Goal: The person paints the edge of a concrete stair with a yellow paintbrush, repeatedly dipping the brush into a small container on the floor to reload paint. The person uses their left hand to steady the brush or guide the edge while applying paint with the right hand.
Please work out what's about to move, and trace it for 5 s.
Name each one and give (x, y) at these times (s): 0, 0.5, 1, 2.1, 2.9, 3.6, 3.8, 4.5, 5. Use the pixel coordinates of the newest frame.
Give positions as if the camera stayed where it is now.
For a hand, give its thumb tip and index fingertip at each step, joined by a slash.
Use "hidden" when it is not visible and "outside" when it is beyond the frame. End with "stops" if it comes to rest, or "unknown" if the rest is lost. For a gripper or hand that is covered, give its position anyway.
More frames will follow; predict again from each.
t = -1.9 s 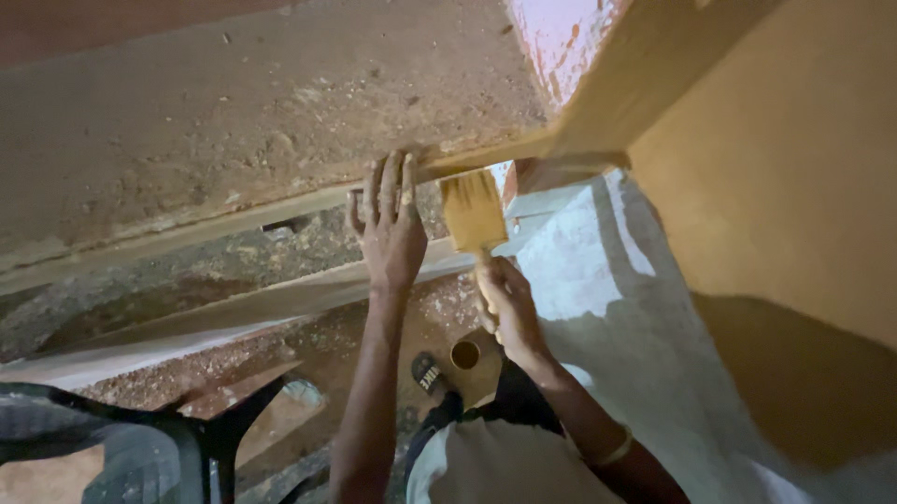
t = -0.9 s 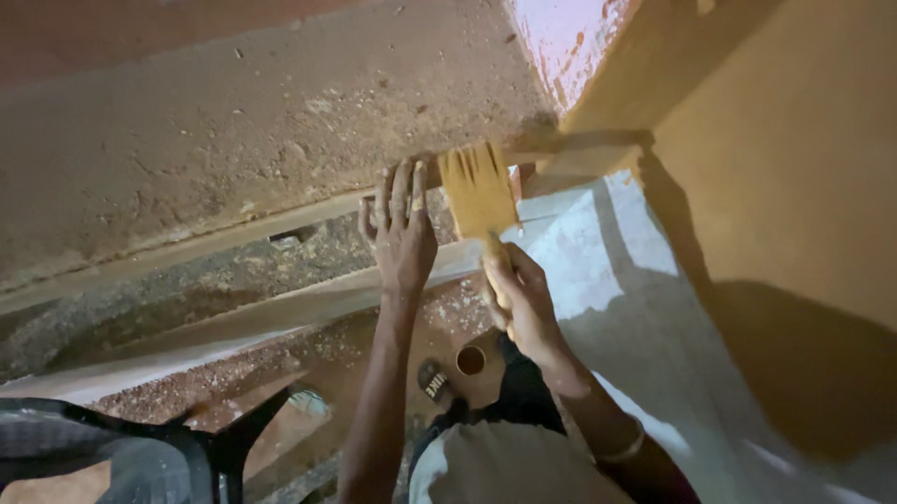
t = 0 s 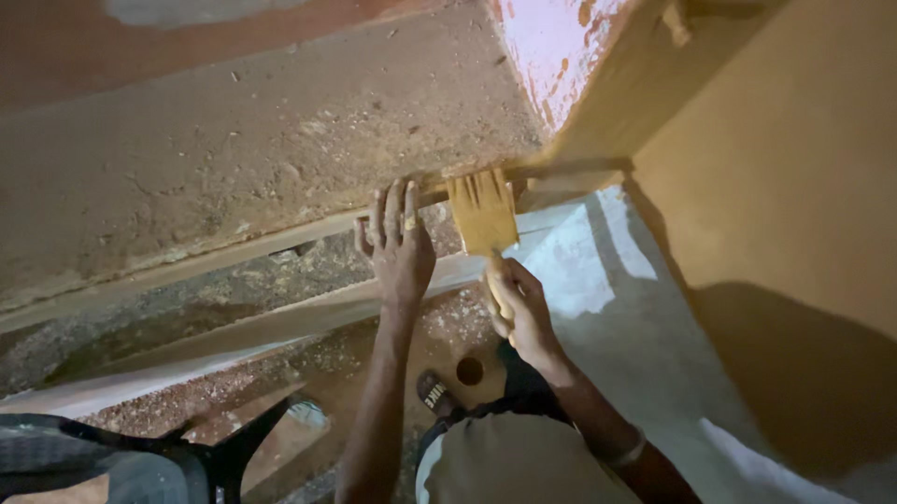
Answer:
wide yellow paintbrush: (488, 234) (502, 229) (508, 240) (531, 225) (483, 253) (460, 235) (475, 263) (480, 225) (491, 231)
left hand: (409, 220)/(409, 187) (424, 234)/(411, 188) (437, 244)/(433, 189) (435, 240)/(416, 189) (395, 231)/(397, 191) (393, 234)/(402, 189) (393, 235)/(402, 188) (393, 230)/(404, 190) (401, 224)/(407, 190)
right hand: (503, 285)/(490, 294) (517, 271)/(502, 283) (523, 273)/(511, 277) (543, 261)/(530, 273) (492, 278)/(481, 288) (472, 281)/(465, 288) (478, 281)/(468, 293) (492, 273)/(478, 281) (505, 273)/(487, 283)

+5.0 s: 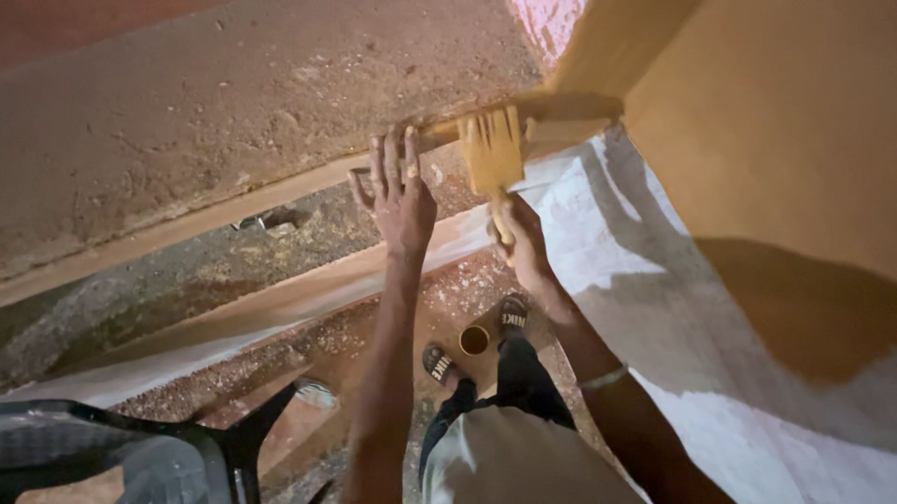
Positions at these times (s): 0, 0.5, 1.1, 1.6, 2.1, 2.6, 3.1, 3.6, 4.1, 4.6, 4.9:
wide yellow paintbrush: (495, 172) (507, 151) (529, 161) (517, 183) (505, 192) (504, 198) (508, 187) (504, 174) (517, 162) stops
left hand: (402, 172)/(407, 131) (411, 181)/(401, 132) (423, 180)/(406, 130) (413, 182)/(402, 133) (406, 187)/(403, 132) (408, 184)/(407, 134) (404, 180)/(408, 131) (404, 183)/(403, 133) (405, 178)/(401, 133) stops
right hand: (511, 214)/(492, 227) (522, 187)/(508, 207) (544, 189)/(526, 207) (529, 205)/(515, 227) (516, 213)/(503, 229) (508, 211)/(498, 233) (520, 209)/(504, 224) (517, 203)/(506, 222) (526, 200)/(517, 217) (526, 200)/(515, 216) (524, 198)/(511, 208)

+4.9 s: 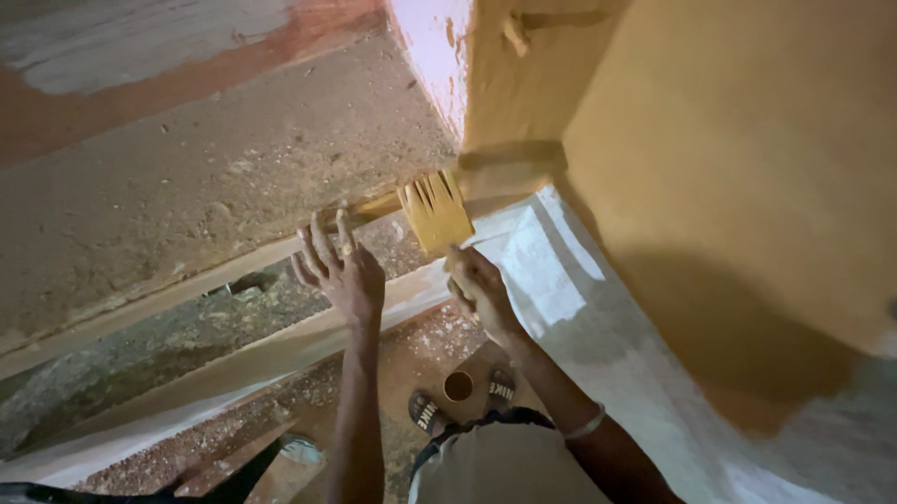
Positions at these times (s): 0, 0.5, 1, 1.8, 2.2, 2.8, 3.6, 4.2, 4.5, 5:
wide yellow paintbrush: (444, 231) (439, 222) (431, 229) (423, 249) (427, 260) (412, 248) (418, 253) (414, 256) (417, 247) (420, 249)
right hand: (459, 265)/(450, 274) (458, 260)/(452, 277) (449, 271)/(444, 288) (436, 287)/(433, 296) (435, 292)/(429, 303) (428, 285)/(424, 299) (434, 292)/(427, 306) (430, 298)/(424, 311) (431, 290)/(422, 304) (434, 288)/(428, 305)

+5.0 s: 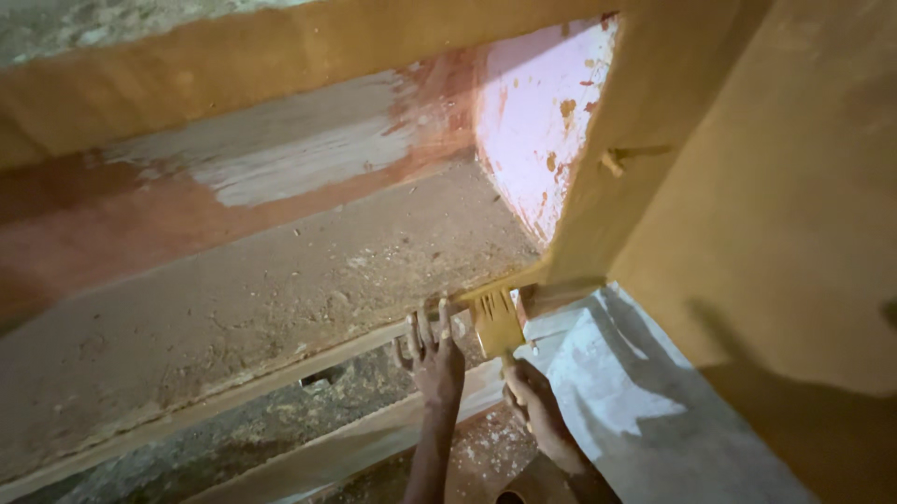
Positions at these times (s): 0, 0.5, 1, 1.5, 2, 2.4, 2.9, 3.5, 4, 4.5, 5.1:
wide yellow paintbrush: (500, 336) (507, 342) (529, 332) (521, 334) (548, 395) (563, 499) outside outside outside outside outside
left hand: (441, 334)/(443, 305) (441, 337)/(449, 303) (453, 333)/(439, 299) (457, 342)/(453, 298) (533, 400)/(527, 375) outside/(527, 493) outside outside outside outside outside
right hand: (515, 373)/(508, 390) (519, 358)/(511, 377) (536, 357)/(526, 372) (531, 357)/(519, 371) (557, 431)/(554, 443) outside outside outside outside outside outside

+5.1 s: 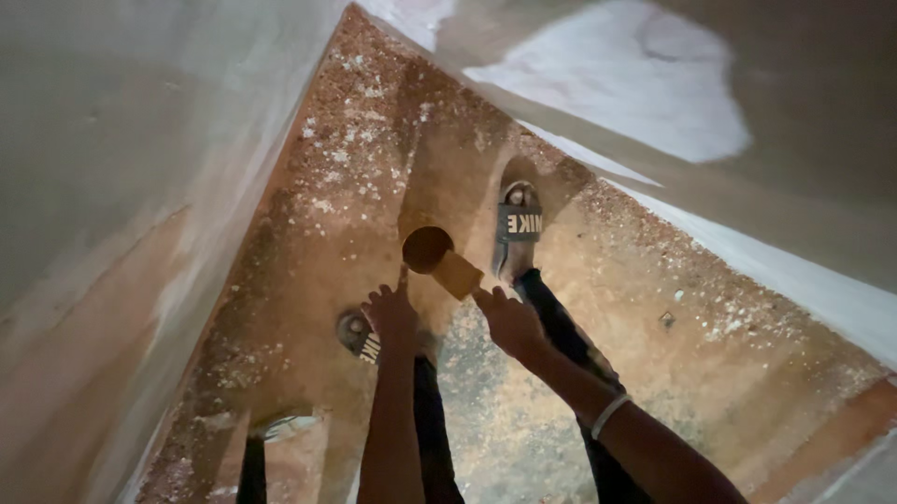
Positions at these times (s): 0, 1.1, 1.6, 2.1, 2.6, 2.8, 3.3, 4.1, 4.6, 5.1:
wide yellow paintbrush: (461, 279) outside outside hidden hidden hidden outside hidden hidden hidden
right hand: (494, 313)/(480, 288) outside outside unknown

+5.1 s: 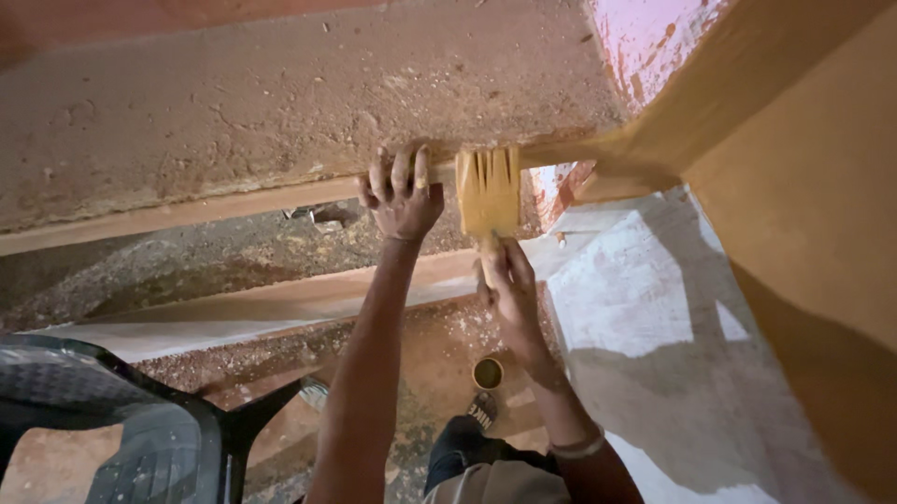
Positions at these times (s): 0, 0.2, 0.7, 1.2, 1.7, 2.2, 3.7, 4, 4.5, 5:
right hand: (496, 263)/(484, 262) (490, 255)/(477, 265) (500, 264)/(491, 271) (502, 262)/(496, 265) (498, 264)/(493, 267) (494, 266)/(487, 268) (501, 252)/(488, 260) (501, 245)/(491, 261) (496, 257)/(486, 262) (495, 262)/(489, 255)

